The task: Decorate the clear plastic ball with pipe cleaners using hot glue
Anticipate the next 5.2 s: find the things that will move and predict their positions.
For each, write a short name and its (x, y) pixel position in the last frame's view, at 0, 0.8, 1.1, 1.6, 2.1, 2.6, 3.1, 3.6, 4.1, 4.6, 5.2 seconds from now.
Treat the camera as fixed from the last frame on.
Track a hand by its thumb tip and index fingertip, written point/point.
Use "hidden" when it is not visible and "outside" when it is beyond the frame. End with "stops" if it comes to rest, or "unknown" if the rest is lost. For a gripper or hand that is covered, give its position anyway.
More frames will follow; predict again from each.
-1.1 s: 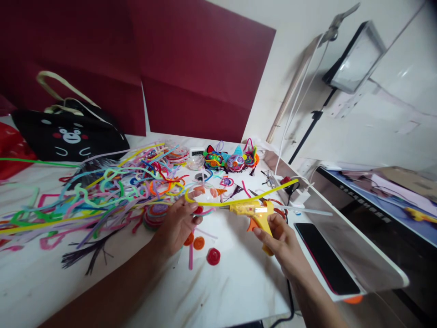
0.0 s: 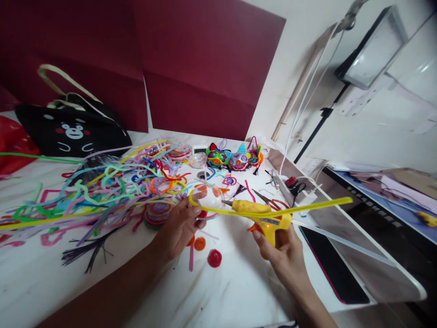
yellow hot glue gun: (265, 217) (256, 226) (255, 226) (253, 226) (250, 225) (249, 225) (250, 225) (253, 225) (256, 224) (269, 215) (257, 220)
yellow pipe cleaner: (265, 215) (270, 255) (269, 254) (268, 253) (268, 251) (269, 251) (266, 250) (265, 247) (263, 243) (242, 205) (240, 208)
right hand: (255, 231)/(263, 222) (249, 243)/(254, 229) (249, 246)/(254, 231) (251, 244)/(255, 229) (248, 244)/(250, 230) (250, 245)/(251, 230) (252, 245)/(253, 228) (253, 244)/(253, 229) (252, 243)/(254, 228) (261, 227)/(266, 227) (256, 224)/(252, 213)

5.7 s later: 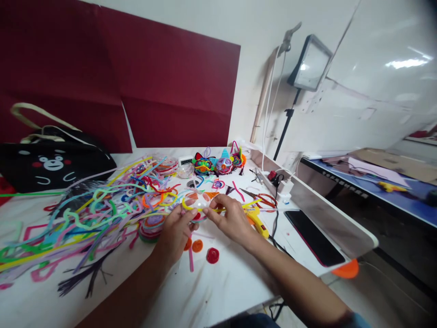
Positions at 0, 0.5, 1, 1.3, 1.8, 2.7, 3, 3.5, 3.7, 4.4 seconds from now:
clear plastic ball: (195, 205) (196, 203) (196, 206) (198, 206) (200, 206) (195, 209) (195, 210) (195, 209) (194, 211) (188, 215)
yellow pipe cleaner: (215, 210) (205, 208) (205, 208) (203, 210) (201, 210) (196, 212) (200, 212) (198, 214) (198, 213) (193, 214)
left hand: (201, 209)/(196, 200) (199, 210)/(195, 202) (201, 212)/(195, 201) (202, 212)/(193, 206) (204, 213)/(192, 207) (201, 212)/(189, 211) (198, 210)/(188, 209) (196, 210)/(185, 212) (197, 211)/(186, 212) (193, 214)/(181, 216)
right hand: (206, 209)/(211, 211) (204, 211)/(212, 212) (200, 211)/(211, 196) (200, 212)/(207, 198) (202, 209)/(209, 200) (200, 214)/(205, 203) (206, 213)/(209, 210) (203, 215)/(207, 217) (202, 215)/(207, 218) (199, 216)/(205, 215)

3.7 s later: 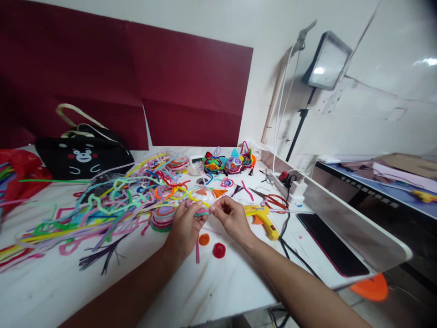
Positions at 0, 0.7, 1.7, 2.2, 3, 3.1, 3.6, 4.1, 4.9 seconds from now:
yellow pipe cleaner: (206, 205) (201, 206) (207, 206) (207, 206) (212, 202) (212, 201) (213, 202) stops
left hand: (205, 202)/(194, 203) (201, 204)/(189, 206) (204, 206)/(198, 205) (204, 206)/(201, 205) (196, 201)/(201, 200) (194, 199)/(200, 199) (201, 199)/(204, 198) (200, 200)/(204, 198) (200, 200)/(199, 194)
right hand: (210, 207)/(214, 210) (207, 208)/(212, 208) (209, 208)/(215, 206) (210, 208)/(215, 206) (214, 207)/(221, 202) (215, 207)/(222, 201) (215, 207)/(223, 202) (215, 208)/(224, 202) (220, 206)/(224, 203)

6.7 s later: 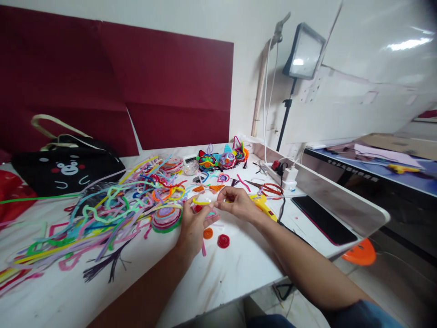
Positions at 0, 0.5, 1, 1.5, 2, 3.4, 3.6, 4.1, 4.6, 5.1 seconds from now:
yellow pipe cleaner: (207, 203) (210, 204) (213, 201) (215, 201) (218, 203) (216, 206) (217, 206) (219, 203) (214, 205) (213, 204)
right hand: (214, 206)/(219, 203) (213, 208)/(219, 199) (216, 203)/(218, 201) (218, 200)/(219, 200) (223, 201)/(222, 202) (221, 206)/(219, 193) (221, 206)/(219, 193) (219, 205)/(218, 193) (216, 204)/(215, 194) (219, 201)/(214, 194)

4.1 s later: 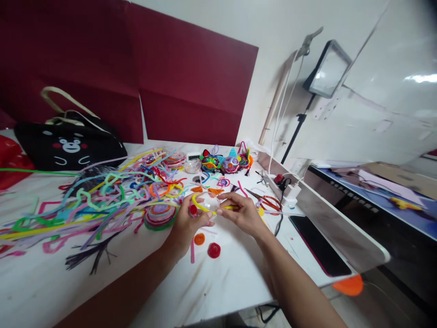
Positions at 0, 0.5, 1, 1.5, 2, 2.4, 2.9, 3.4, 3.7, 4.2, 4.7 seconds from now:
yellow pipe cleaner: (217, 211) (212, 212) (211, 211) (212, 211) (213, 207) (209, 207) (208, 204) (207, 205) (207, 204) (207, 204) (208, 207)
right hand: (217, 213)/(218, 200) (215, 212)/(215, 200) (218, 209)/(214, 201) (218, 207)/(215, 201) (219, 208)/(216, 205) (218, 209)/(214, 209) (219, 207)/(212, 209) (220, 205)/(211, 209) (220, 204)/(212, 210) (217, 204)/(211, 210) (213, 206)/(211, 208)

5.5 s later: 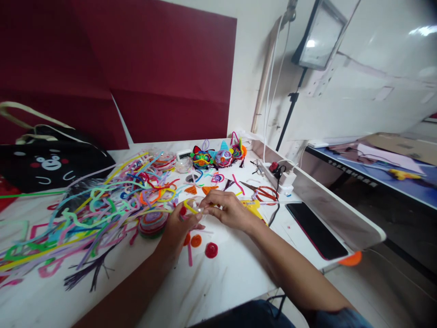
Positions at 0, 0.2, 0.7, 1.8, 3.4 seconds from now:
right hand: (203, 210)/(201, 210) (206, 207)/(201, 209) (205, 211)/(207, 203) (208, 213)/(212, 199) (210, 215)/(209, 207)

